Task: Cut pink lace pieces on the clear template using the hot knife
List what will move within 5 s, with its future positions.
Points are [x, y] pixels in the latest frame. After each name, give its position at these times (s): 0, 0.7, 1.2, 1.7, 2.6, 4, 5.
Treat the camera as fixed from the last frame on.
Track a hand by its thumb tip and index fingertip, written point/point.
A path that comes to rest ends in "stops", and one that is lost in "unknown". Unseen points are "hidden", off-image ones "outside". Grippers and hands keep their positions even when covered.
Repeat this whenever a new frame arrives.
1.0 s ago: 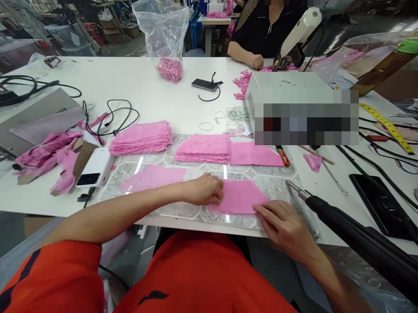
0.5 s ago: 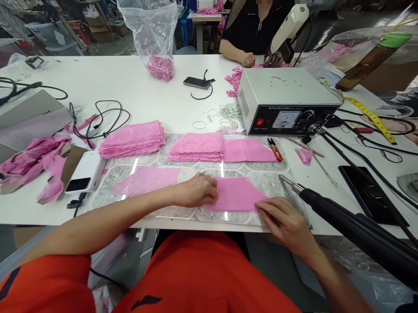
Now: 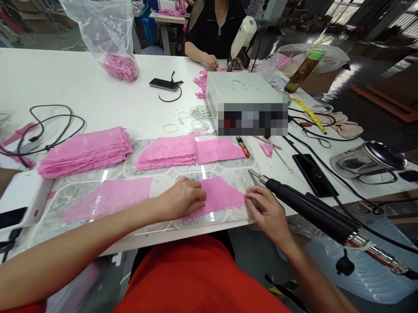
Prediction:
pink mesh fabric piece: [212, 196] [202, 191] [202, 189] [199, 190] [201, 196] [121, 208] [112, 203]
left hand: [203, 202]/[202, 205] [239, 196]/[238, 199] [239, 196]/[239, 199] [236, 194]/[239, 202] [216, 168]/[216, 173] [68, 219]/[77, 217] [94, 222]/[106, 208]
right hand: [249, 199]/[246, 197] [249, 198]/[246, 197] [251, 198]/[246, 197] [248, 198]/[244, 198] [250, 204]/[249, 204] [154, 191]/[156, 190] [172, 190]/[165, 191]

